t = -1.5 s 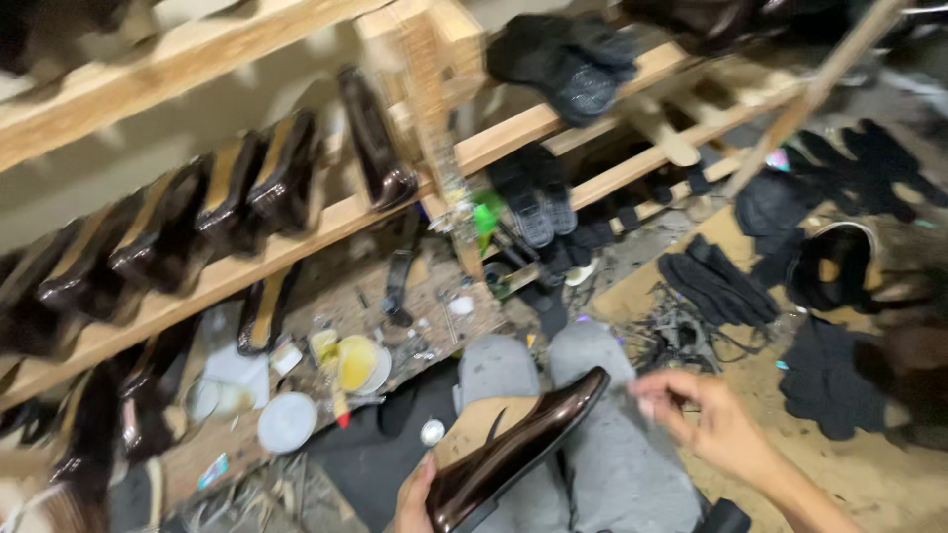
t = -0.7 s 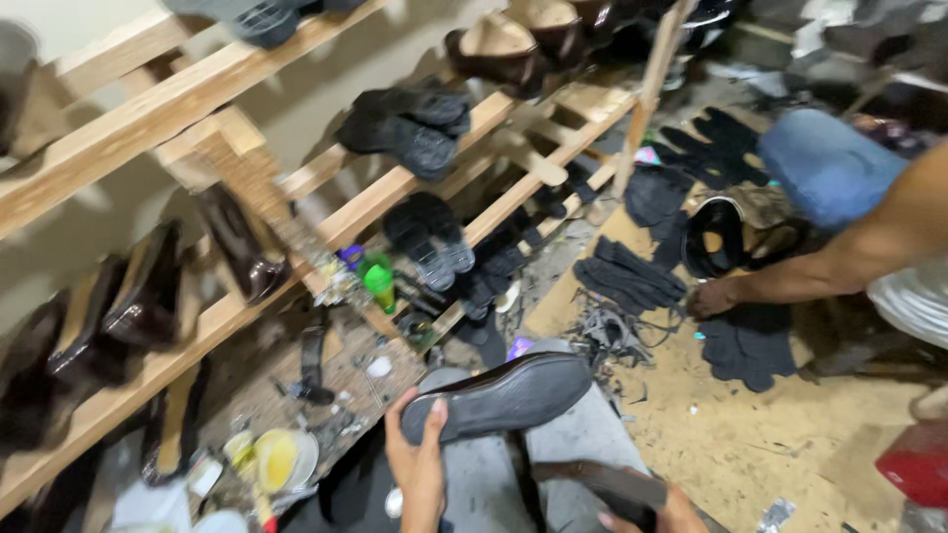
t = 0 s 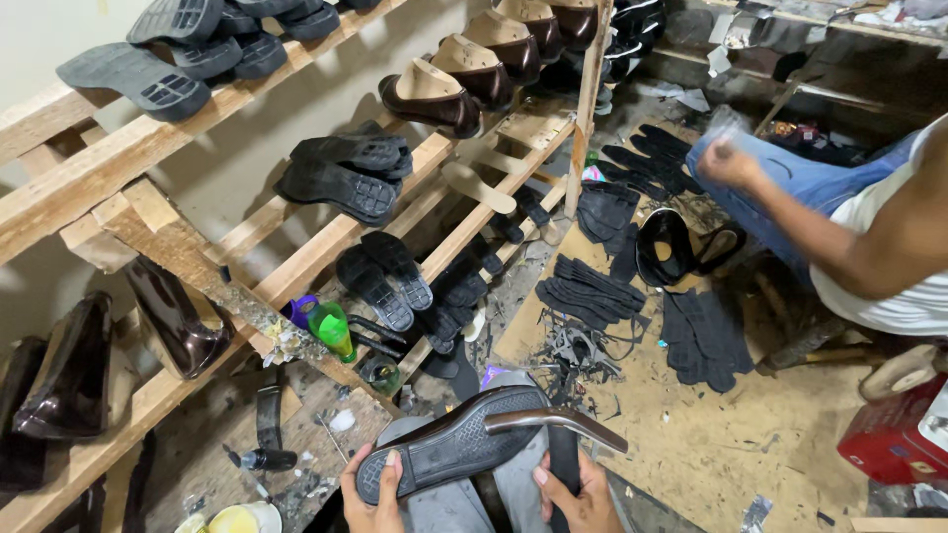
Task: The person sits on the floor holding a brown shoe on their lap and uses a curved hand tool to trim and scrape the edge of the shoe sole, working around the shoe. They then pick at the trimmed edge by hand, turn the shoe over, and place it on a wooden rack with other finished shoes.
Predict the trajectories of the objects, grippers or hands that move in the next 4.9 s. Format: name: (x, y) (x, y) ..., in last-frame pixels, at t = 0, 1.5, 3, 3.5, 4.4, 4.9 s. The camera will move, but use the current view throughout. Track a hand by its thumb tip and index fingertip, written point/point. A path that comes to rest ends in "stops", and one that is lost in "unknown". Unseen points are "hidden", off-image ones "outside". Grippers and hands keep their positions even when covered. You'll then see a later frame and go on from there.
cobbler's hammer with curved metal head and black handle: (561, 444) (551, 448) (685, 516) (566, 477) (608, 418) (549, 465)
left hand: (392, 453)/(367, 439) (473, 488)/(443, 409) (444, 451)/(438, 412) (441, 448)/(435, 408) (443, 445)/(436, 407) (449, 444)/(442, 407)
right hand: (539, 475)/(545, 472) (530, 480)/(537, 469) (621, 493)/(606, 493) (549, 486)/(553, 487) (584, 440)/(592, 467) (543, 482)/(545, 469)

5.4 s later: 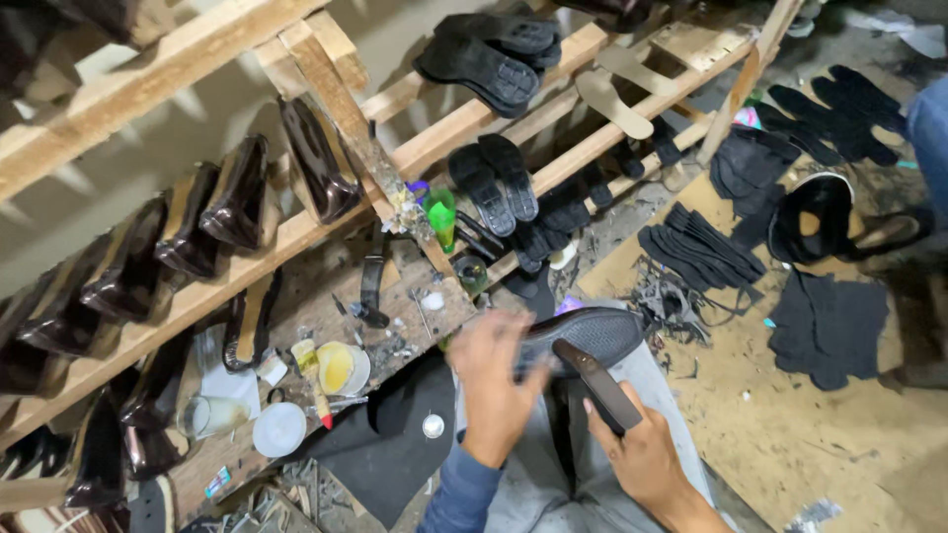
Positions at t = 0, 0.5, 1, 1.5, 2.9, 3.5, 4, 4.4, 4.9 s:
glossy brown shoe with black sole on a last: (555, 341) (550, 346) (551, 343) (553, 342) (544, 353) (586, 396) (578, 401) (576, 397) (616, 399)
cobbler's hammer with curved metal head and black handle: (600, 388) (693, 460) (559, 386) (568, 366) hidden hidden hidden hidden hidden
left hand: (544, 370)/(518, 321) (488, 346)/(470, 329) (491, 341)/(474, 326) (465, 336)/(476, 323) (559, 392)/(566, 331) (555, 376)/(554, 301) (547, 378)/(538, 306) (529, 368)/(520, 300) (547, 373)/(526, 301)
right hand: (590, 409)/(602, 402) (659, 454)/(648, 434) (570, 416)/(576, 406) (566, 391)/(586, 396) (679, 477)/(677, 455) (607, 426)/(618, 383) (606, 413)/(608, 377) (613, 416)/(609, 383) (620, 417)/(608, 389)

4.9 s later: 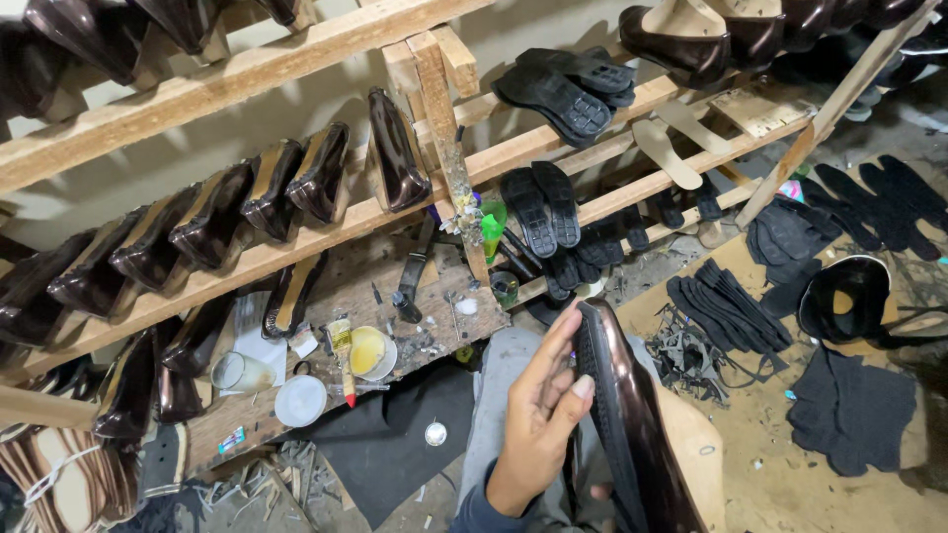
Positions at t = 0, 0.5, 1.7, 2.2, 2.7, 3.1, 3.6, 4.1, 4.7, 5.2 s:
glossy brown shoe with black sole on a last: (640, 429) (641, 430) (646, 454) (640, 450) (580, 391) (584, 391) (595, 388) (571, 428) (587, 467) (600, 482)
left hand: (588, 383)/(575, 315) (563, 389)/(575, 318) (560, 397)/(585, 362) (630, 414)/(550, 316) (609, 422)/(594, 307) (603, 418)/(596, 314) (609, 419)/(609, 320) (606, 412)/(562, 302) (617, 442)/(585, 316) (631, 519)/(616, 354)
right hand: (636, 453)/(625, 425) (649, 446)/(628, 423) (743, 488)/(714, 434) (734, 511)/(731, 468) (634, 417)/(683, 342) (615, 400)/(662, 324) (623, 395)/(663, 314) (589, 520)/(620, 384) (648, 511)/(621, 425) (652, 441)/(676, 365)

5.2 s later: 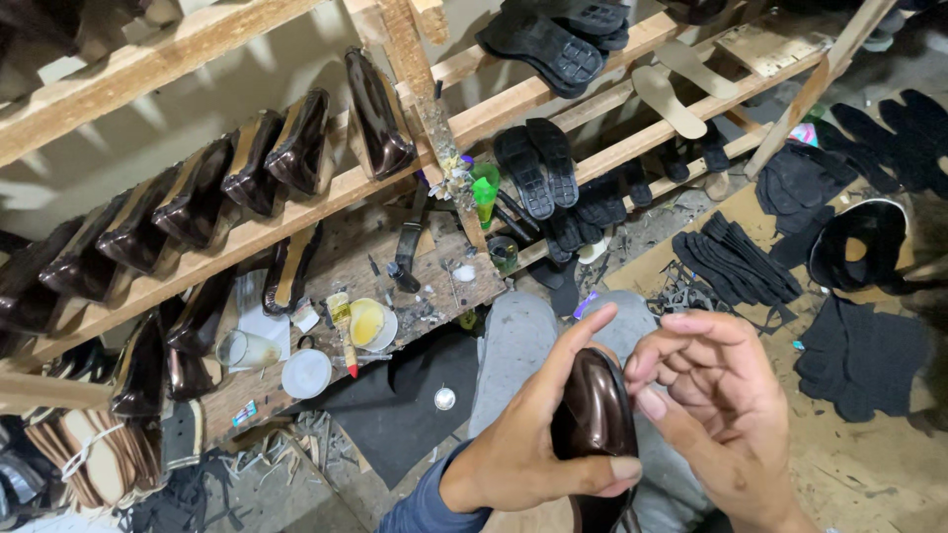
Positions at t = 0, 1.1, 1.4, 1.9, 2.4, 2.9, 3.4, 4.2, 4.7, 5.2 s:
glossy brown shoe with black sole on a last: (592, 440) (578, 413) (584, 416) (605, 347) (587, 353) (548, 315) (573, 400) (574, 423) (544, 346) (544, 343)
left hand: (623, 475)/(608, 312) (618, 452)/(601, 307) (601, 443)/(599, 288) (614, 378)/(605, 324) (602, 389)/(594, 340) (563, 329)/(540, 282) (555, 352)/(539, 297) (549, 371)/(563, 333) (560, 345)/(543, 307) (544, 333)/(538, 300)
right hand: (646, 397)/(671, 320) (658, 401)/(685, 268) (586, 488)/(569, 373) (574, 373)/(617, 319) (559, 376)/(593, 316) (537, 331)/(566, 271) (611, 439)/(563, 380) (624, 460)/(556, 416) (560, 424)/(581, 305) (544, 417)/(572, 319)

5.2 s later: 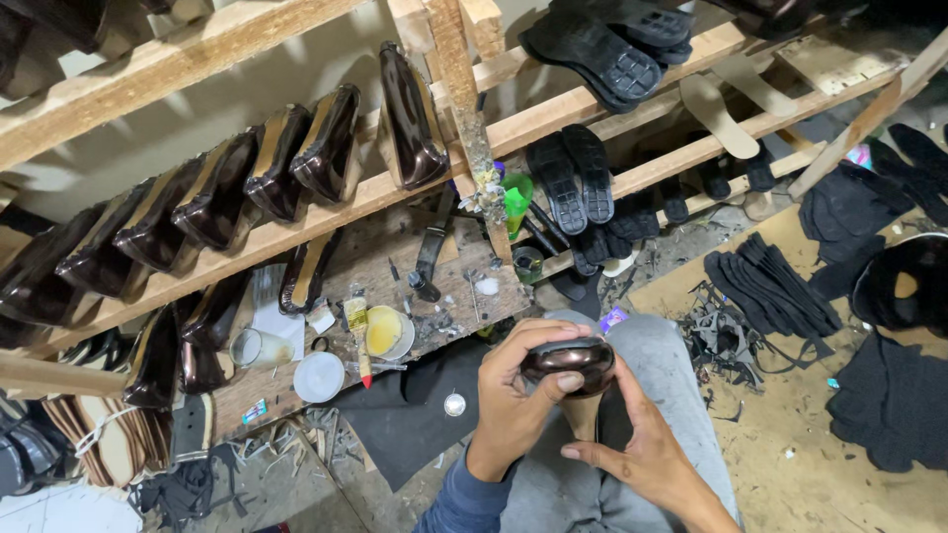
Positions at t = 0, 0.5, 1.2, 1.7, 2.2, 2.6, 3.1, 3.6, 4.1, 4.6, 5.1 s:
glossy brown shoe with black sole on a last: (573, 378) (564, 381) (564, 373) (585, 445) (578, 453) (565, 396) (565, 383) (580, 353) (578, 345) (588, 349) (604, 352)
left hand: (579, 375)/(573, 336) (567, 374)/(559, 336) (565, 363)/(558, 328) (556, 367)/(578, 344) (554, 396)/(579, 365) (573, 374)/(569, 337) (615, 401)/(530, 305) (620, 381)/(566, 282) (612, 374)/(563, 272) (619, 379)/(579, 279) (634, 388)/(600, 283)
right hand: (566, 452)/(603, 349) (558, 454)/(593, 350) (559, 451)/(594, 350) (647, 378)/(651, 305) (620, 404)/(620, 314) (613, 365)/(620, 302) (602, 370)/(607, 321) (644, 333)/(639, 310) (678, 338)/(635, 335) (621, 343)/(646, 274) (645, 345)/(668, 264)

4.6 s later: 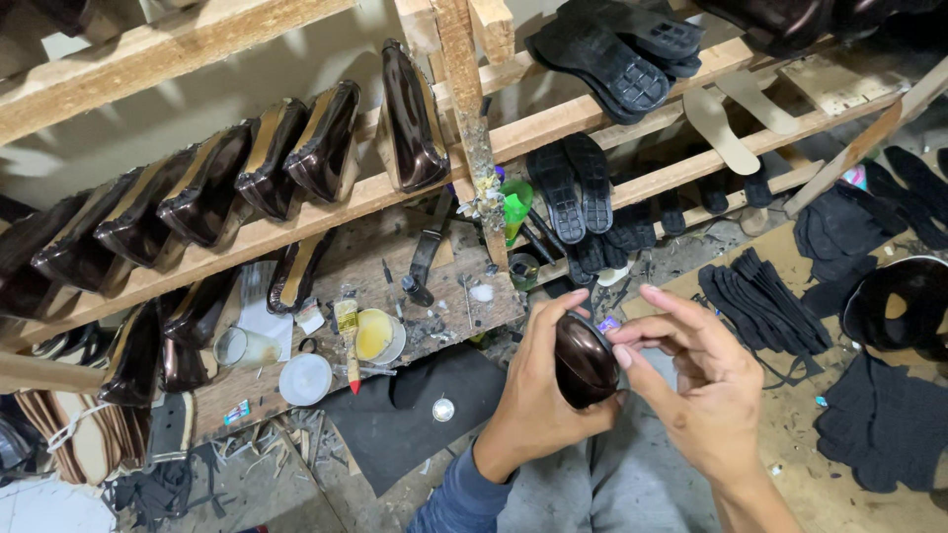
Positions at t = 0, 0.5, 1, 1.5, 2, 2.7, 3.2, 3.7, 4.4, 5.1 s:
glossy brown shoe with black sole on a last: (584, 363) (600, 369) (604, 360) (644, 369) (657, 376) (636, 391) (569, 463) (560, 445) stops
left hand: (615, 396)/(578, 292) (631, 406)/(600, 298) (631, 407)/(621, 290) (653, 415)/(693, 302) (657, 422)/(704, 314) (652, 454)/(656, 324) (557, 376)/(541, 341) (426, 365)/(386, 346) (473, 312)/(460, 311) (462, 311)/(455, 311)
right hand: (619, 359)/(647, 290) (644, 363)/(670, 281) (647, 352)/(674, 269) (699, 359)/(743, 249) (703, 371)/(749, 258) (721, 346)/(734, 281) (648, 361)/(656, 329) (652, 367)/(654, 343) (655, 368)/(653, 355) (650, 359)/(641, 320)

